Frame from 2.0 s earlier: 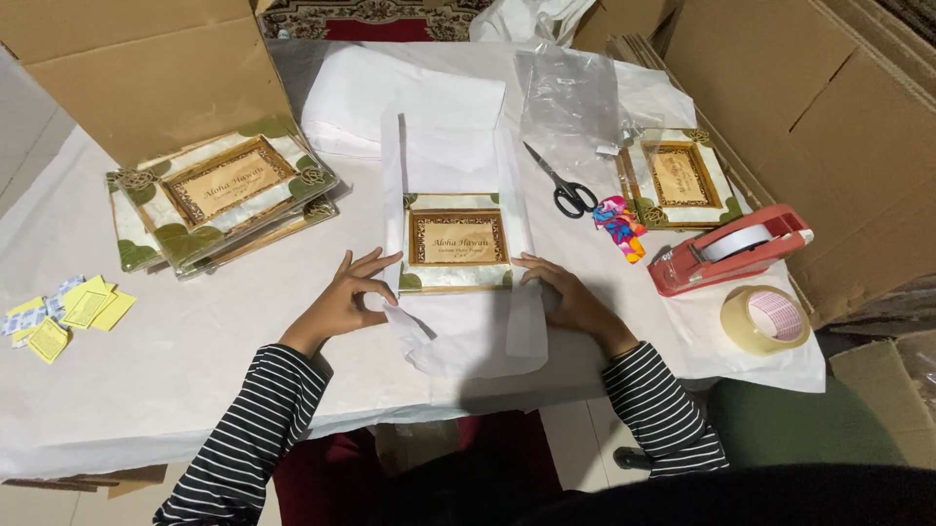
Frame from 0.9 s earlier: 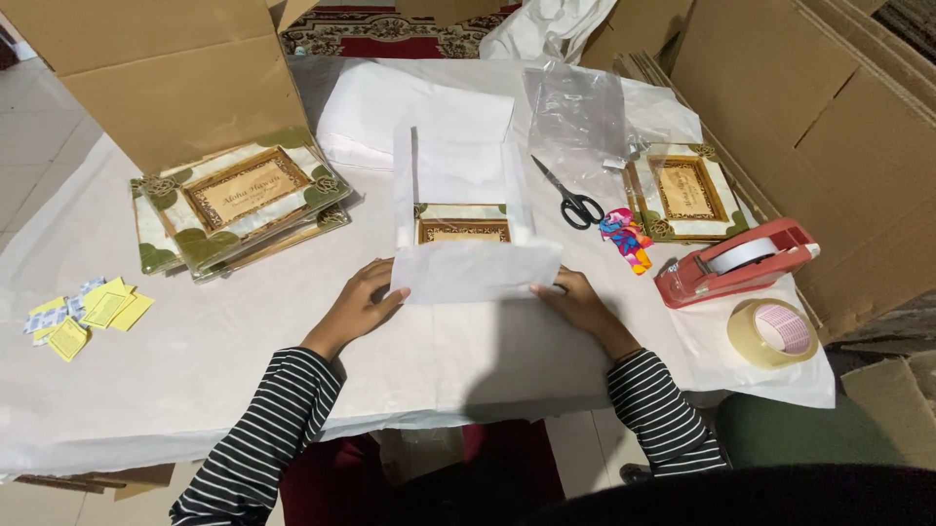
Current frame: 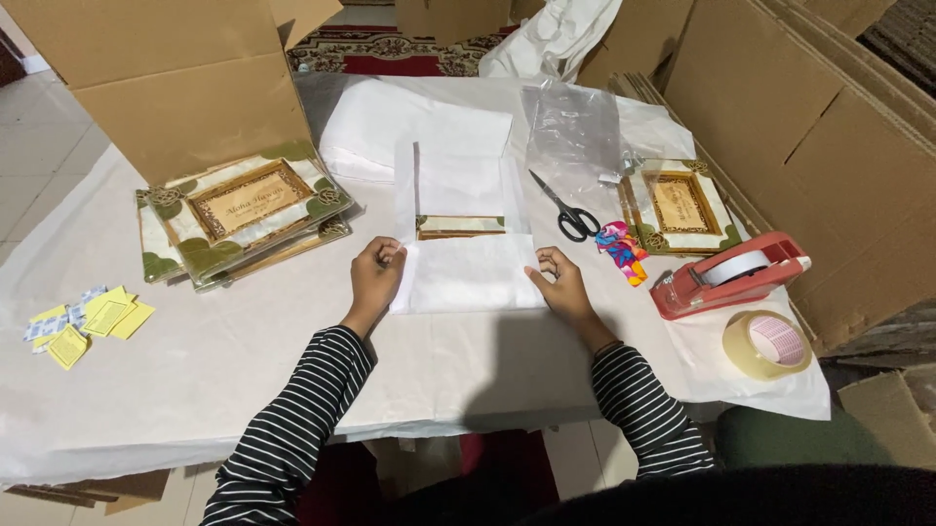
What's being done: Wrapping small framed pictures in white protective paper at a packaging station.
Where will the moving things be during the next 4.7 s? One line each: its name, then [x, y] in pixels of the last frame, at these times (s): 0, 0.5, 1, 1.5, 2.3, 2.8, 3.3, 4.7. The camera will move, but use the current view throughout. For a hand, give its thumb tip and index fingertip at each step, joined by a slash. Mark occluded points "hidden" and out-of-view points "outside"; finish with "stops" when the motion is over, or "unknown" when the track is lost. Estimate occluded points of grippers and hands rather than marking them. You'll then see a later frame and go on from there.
left hand: [399, 251]/[399, 248] [400, 254]/[403, 244] [405, 253]/[407, 245] [408, 250]/[399, 228] [409, 253]/[404, 216] stops
right hand: [530, 270]/[534, 257] [523, 253]/[533, 235] [524, 244]/[524, 234] [524, 244]/[528, 231] [515, 245]/[511, 212] [512, 246]/[506, 207] [510, 249]/[521, 207] [523, 235]/[523, 224]

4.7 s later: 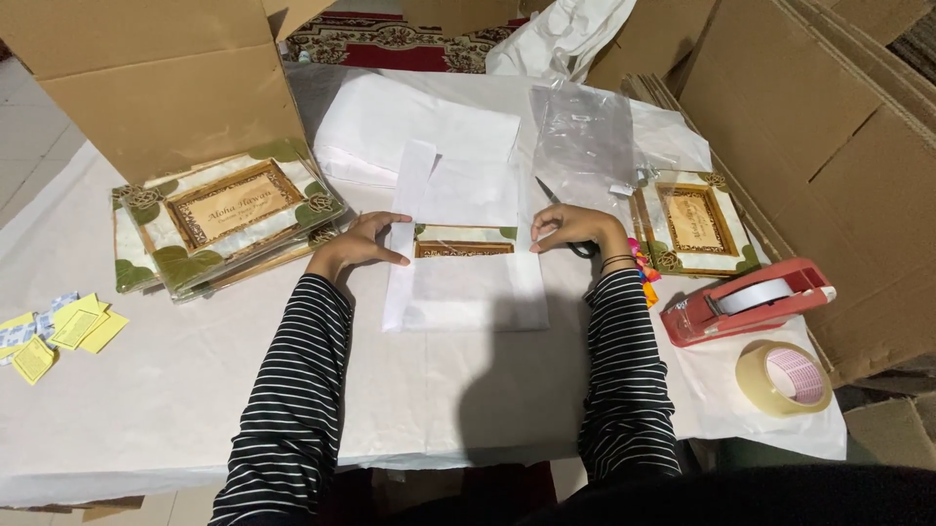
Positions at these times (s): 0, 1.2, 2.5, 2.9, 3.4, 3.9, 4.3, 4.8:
right hand: [532, 251]/[532, 238] [530, 264]/[525, 219] [528, 267]/[531, 216] [531, 266]/[536, 221] [530, 266]/[531, 223] [528, 265]/[527, 223] [529, 265]/[523, 226] [530, 267]/[519, 227]

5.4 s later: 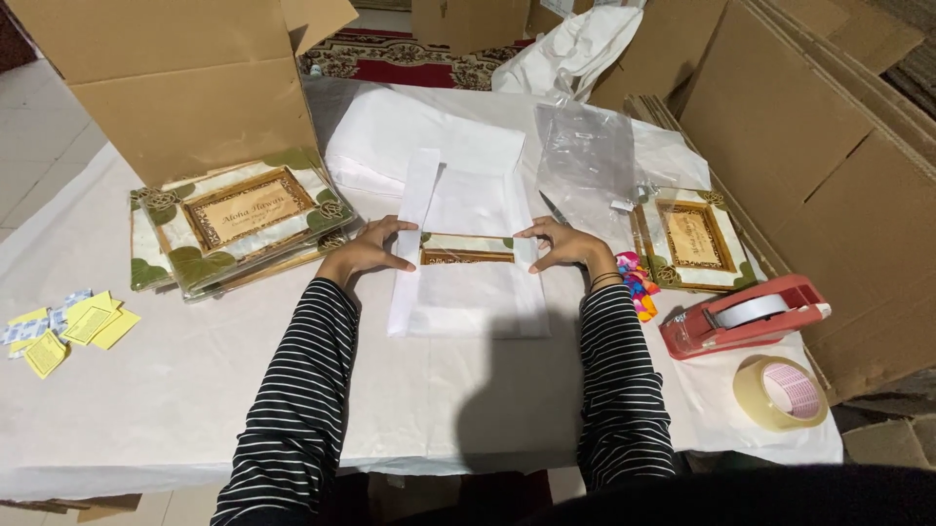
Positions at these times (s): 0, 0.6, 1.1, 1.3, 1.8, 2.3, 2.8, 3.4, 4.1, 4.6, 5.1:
white wrapping paper sheet: [468, 250] [469, 249] [469, 268] [468, 280] [468, 280] [468, 279] [469, 279] [468, 240] stops
left hand: [410, 274]/[413, 230] [413, 277]/[407, 220] [410, 274]/[392, 213] [412, 279]/[414, 236] [406, 274]/[411, 266] [399, 277]/[413, 268] [415, 287]/[406, 241] [412, 266]/[393, 219] [413, 270]/[406, 224] stops
right hand: [531, 275]/[520, 235] [530, 276]/[521, 235] [529, 272]/[533, 248] [532, 271]/[525, 253] [536, 277]/[537, 280] [543, 285]/[538, 276] [552, 258]/[548, 222] [518, 210]/[526, 197] [514, 215]/[536, 196] [516, 244]/[518, 235] [500, 252]/[519, 230]

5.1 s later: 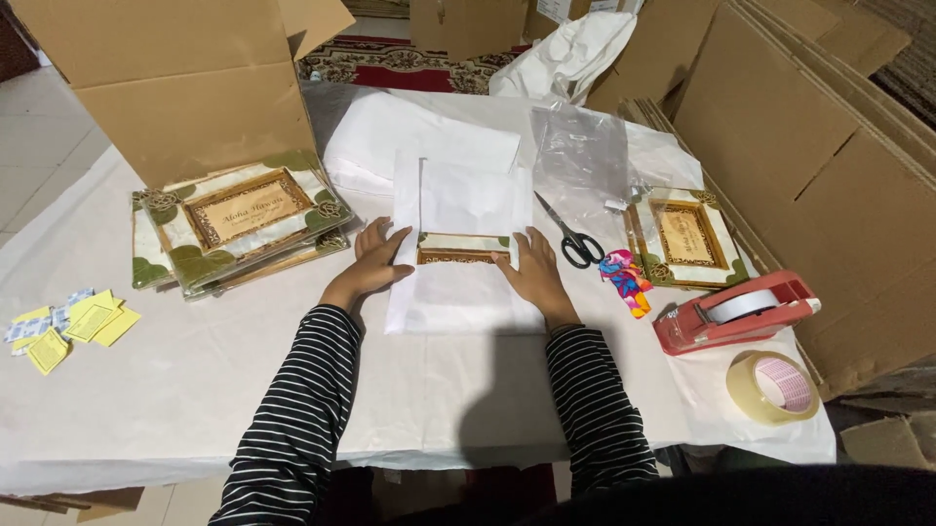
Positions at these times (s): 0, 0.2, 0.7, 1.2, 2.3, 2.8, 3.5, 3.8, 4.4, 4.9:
right hand: [496, 256]/[515, 234] [495, 257]/[509, 235] [491, 256]/[506, 232] [490, 254]/[514, 227] [404, 205]/[417, 208] [412, 178]/[428, 176] [338, 232]/[389, 212] [357, 197]/[400, 180] [485, 194]/[524, 200] [504, 214]/[524, 208]

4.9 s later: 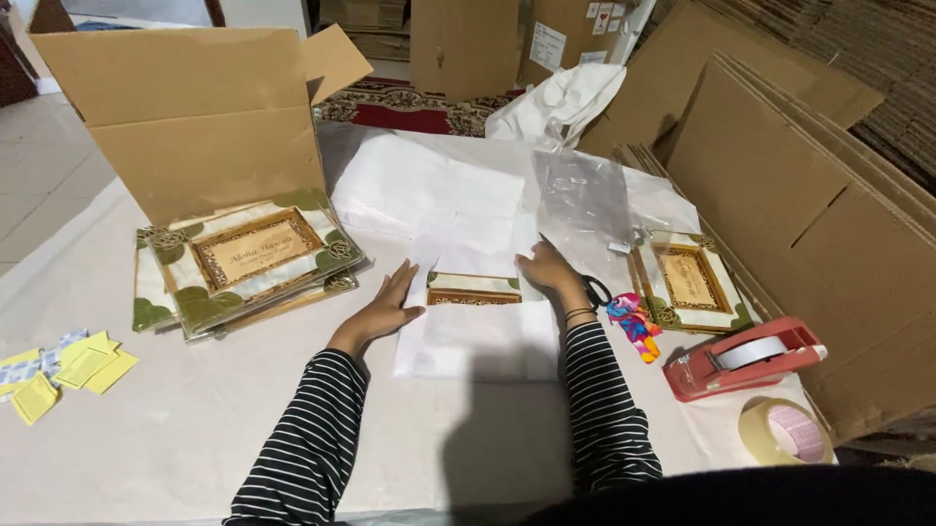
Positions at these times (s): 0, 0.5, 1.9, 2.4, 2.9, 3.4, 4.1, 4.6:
right hand: [514, 256]/[532, 250] [520, 264]/[523, 266] [519, 229]/[517, 224] [504, 227]/[507, 240] [523, 237]/[530, 219] [500, 208]/[517, 199] [542, 282]/[534, 278] [527, 286]/[526, 273]

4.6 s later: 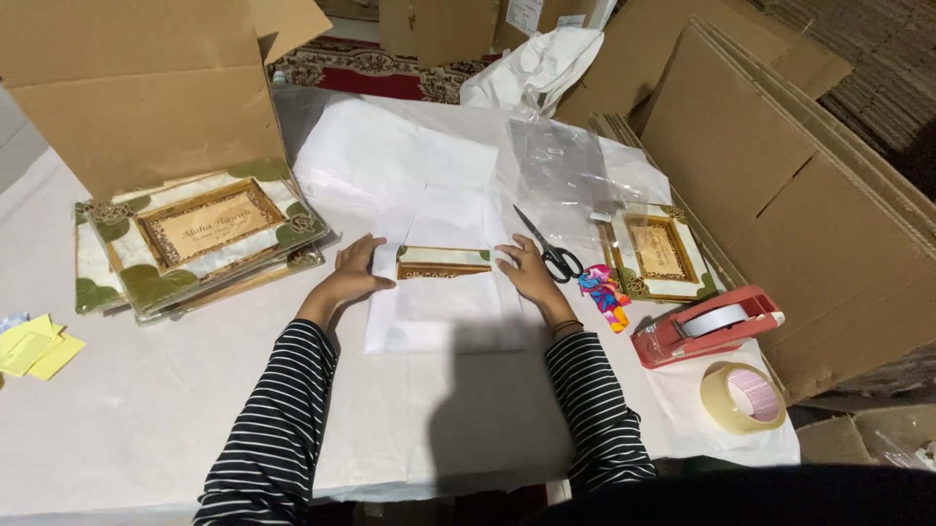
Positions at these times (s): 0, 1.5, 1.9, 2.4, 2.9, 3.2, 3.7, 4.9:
right hand: [497, 260]/[497, 247] [495, 258]/[501, 234] [493, 262]/[522, 219] [496, 240]/[523, 214] [499, 214]/[494, 210] [469, 192]/[481, 180] [497, 224]/[508, 241] [462, 223]/[481, 214]

